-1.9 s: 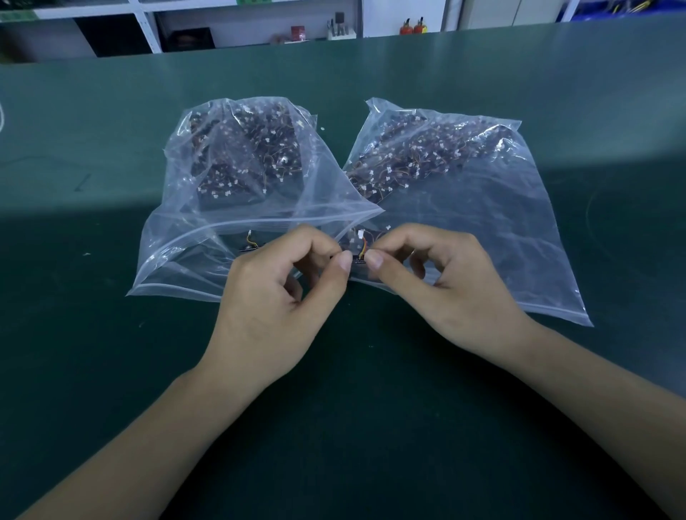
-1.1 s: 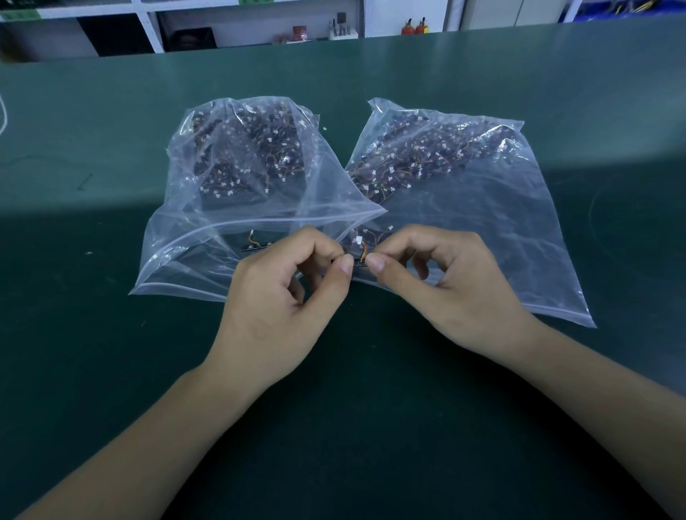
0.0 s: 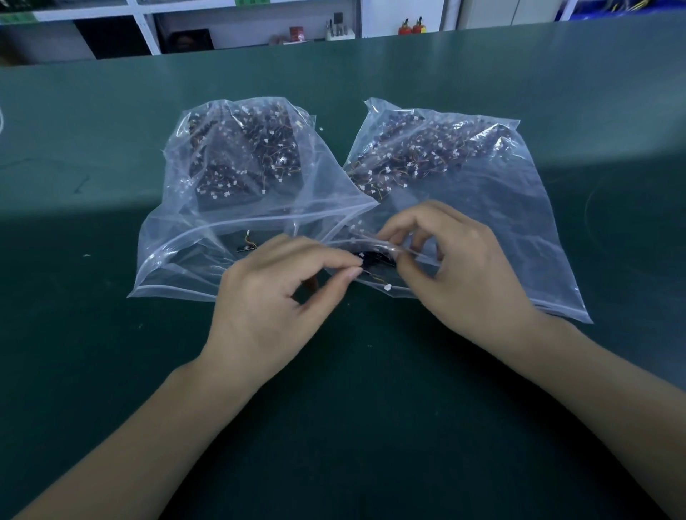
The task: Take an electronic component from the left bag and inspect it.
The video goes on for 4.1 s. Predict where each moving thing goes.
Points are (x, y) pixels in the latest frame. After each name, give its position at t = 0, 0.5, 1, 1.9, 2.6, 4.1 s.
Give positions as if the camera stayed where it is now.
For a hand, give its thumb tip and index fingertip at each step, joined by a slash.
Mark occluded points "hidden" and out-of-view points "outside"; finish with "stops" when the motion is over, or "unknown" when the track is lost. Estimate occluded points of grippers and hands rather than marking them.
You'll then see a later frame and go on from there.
small black wired component with white connector: (367, 272) (351, 265) hidden hidden hidden hidden
small black wired component with white connector: hidden hidden hidden (322, 252) (354, 261) (352, 267)
left hand: (347, 265)/(347, 266) (329, 265)/(325, 270) (260, 235)/(244, 261) (318, 249)/(313, 250) (334, 252)/(329, 253) (332, 263)/(324, 281)
right hand: (403, 255)/(386, 241) (398, 256)/(386, 248) (397, 262)/(385, 251) (363, 270)/(372, 260) (369, 260)/(374, 272) (368, 269)/(371, 277)

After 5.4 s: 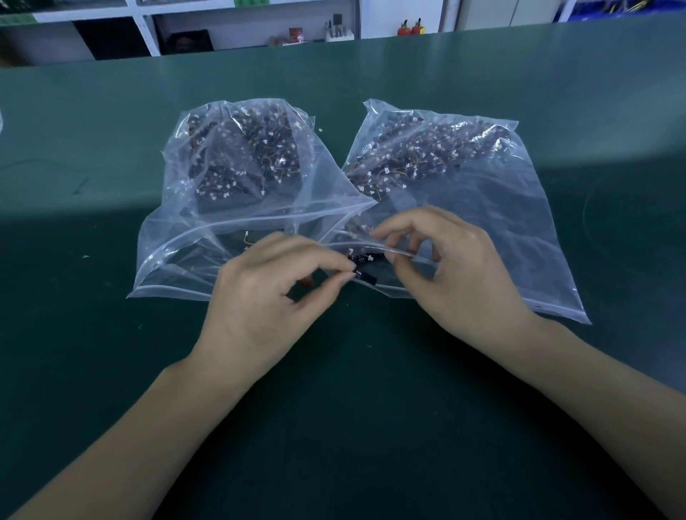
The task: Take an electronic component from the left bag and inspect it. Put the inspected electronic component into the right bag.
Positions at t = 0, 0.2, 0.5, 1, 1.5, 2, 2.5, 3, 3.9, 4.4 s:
small black wired component with white connector: (249, 243) (249, 243) (249, 243) (249, 243) (249, 243) (257, 251) (353, 254) (361, 246) (354, 267) (352, 269)
left hand: (340, 268)/(340, 265) (342, 271)/(348, 265) (344, 269)/(351, 258) (304, 241)/(275, 280) (262, 254)/(261, 235) (271, 252)/(260, 259) (330, 249)/(334, 248) (337, 267)/(353, 259) (336, 268)/(342, 252) (333, 271)/(341, 260)
right hand: (399, 258)/(379, 240) (398, 255)/(378, 240) (396, 257)/(378, 241) (395, 265)/(376, 250) (386, 271)/(373, 259) (388, 275)/(374, 258) (387, 245)/(379, 260) (375, 246)/(369, 270) (368, 268)/(369, 277) (367, 270)/(367, 279)

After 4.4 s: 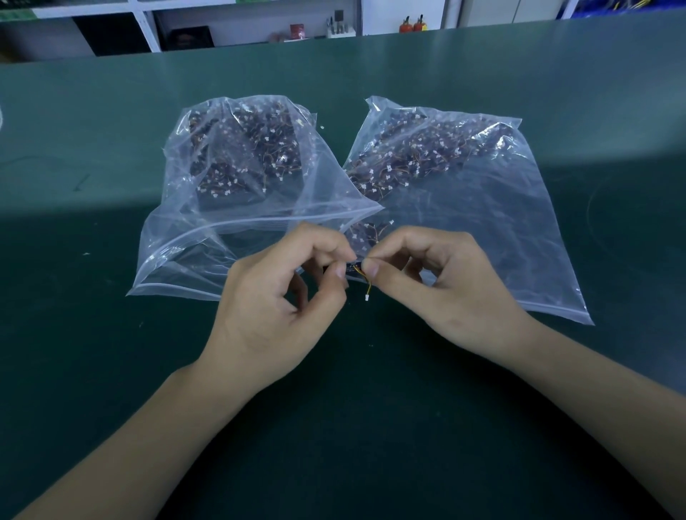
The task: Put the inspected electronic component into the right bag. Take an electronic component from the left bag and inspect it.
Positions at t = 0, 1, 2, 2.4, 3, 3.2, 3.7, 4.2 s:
small black wired component with white connector: hidden hidden hidden hidden (270, 246) (271, 237) (365, 264) (354, 260)
left hand: (335, 270)/(344, 259) (339, 265)/(343, 257) (297, 252)/(289, 275) (272, 244)/(272, 217) (262, 255)/(272, 243) (250, 249)/(265, 239) (342, 264)/(360, 254) (339, 251)/(340, 240)
right hand: (369, 268)/(370, 278) (401, 250)/(387, 236) (399, 252)/(384, 241) (394, 257)/(379, 246) (395, 259)/(381, 247) (393, 262)/(379, 247) (382, 246)/(376, 260) (369, 265)/(370, 276)

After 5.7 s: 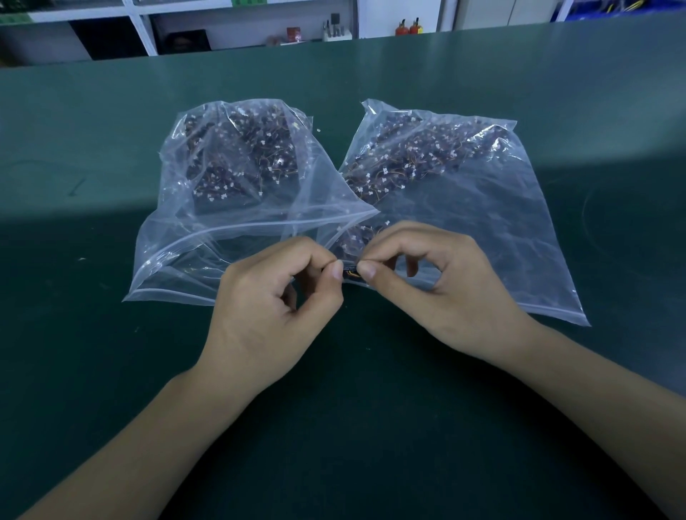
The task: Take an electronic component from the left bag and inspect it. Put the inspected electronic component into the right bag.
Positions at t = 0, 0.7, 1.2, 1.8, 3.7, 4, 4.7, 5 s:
left hand: (332, 264)/(329, 286) (332, 261)/(336, 258) (334, 258)/(335, 268) (287, 241)/(258, 281) unknown
right hand: (367, 271)/(364, 279) (405, 267)/(376, 240) (409, 256)/(385, 245) (401, 271)/(377, 260) (377, 286)/(359, 267) (376, 287)/(358, 267) (373, 290)/(356, 269) (367, 295)/(356, 272)

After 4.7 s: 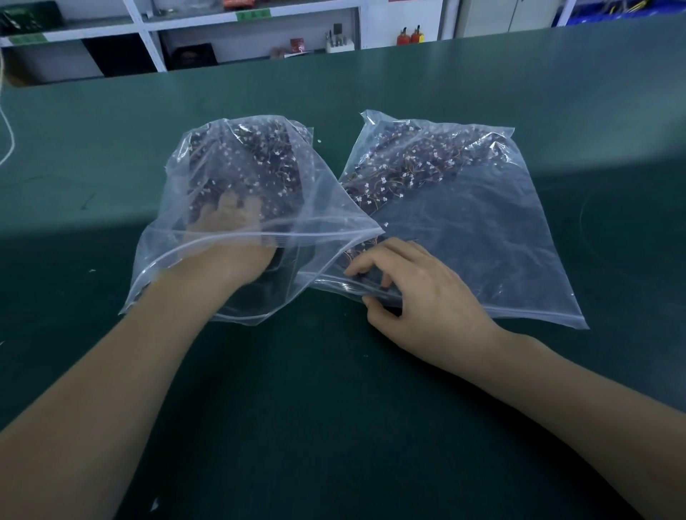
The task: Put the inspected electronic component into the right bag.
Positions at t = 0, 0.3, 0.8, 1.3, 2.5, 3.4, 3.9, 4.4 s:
small black wired component with white connector: hidden hidden hidden hidden (340, 273) (341, 287) (340, 289) (344, 282)
bunch of black wired components: hidden (271, 267) (254, 274) (248, 277) (233, 272) stops
left hand: (272, 226)/(257, 215) (278, 268)/(283, 248) (270, 275)/(275, 253) (262, 275)/(248, 266) (305, 265)/(330, 261) (322, 287)/(324, 306) (321, 289)/(323, 309) (325, 282)/(326, 294)
right hand: (371, 299)/(354, 278) (365, 303)/(354, 281) (352, 307)/(340, 290) (360, 297)/(343, 288) (353, 282)/(351, 278) (353, 291)/(355, 298) (353, 293)/(353, 301) (357, 286)/(357, 290)

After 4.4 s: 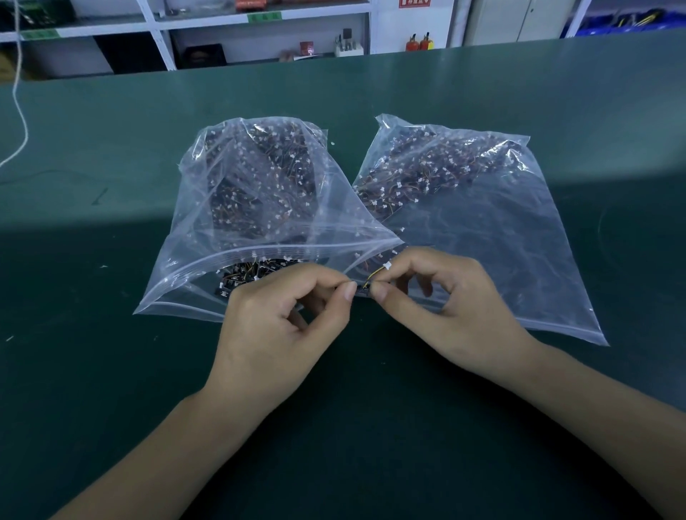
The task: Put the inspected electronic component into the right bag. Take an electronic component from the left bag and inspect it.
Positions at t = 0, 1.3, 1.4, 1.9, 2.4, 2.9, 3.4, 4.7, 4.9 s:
small black wired component with white connector: hidden hidden hidden hidden hidden (316, 281) (353, 279) (359, 290) (358, 292)
left hand: (345, 286)/(346, 299) (340, 282)/(340, 292) (348, 288)/(346, 292) (280, 271)/(260, 283) (292, 271)/(282, 278) (293, 260)/(297, 260) (328, 267)/(339, 279) (343, 294)/(348, 308) (342, 295)/(347, 310)
right hand: (377, 291)/(377, 295) (414, 280)/(399, 271) (413, 284)/(396, 276) (406, 292)/(392, 279) (373, 316)/(382, 279) (371, 305)/(376, 280) (376, 290)/(376, 294) (377, 291)/(379, 300) (376, 294)/(378, 302)

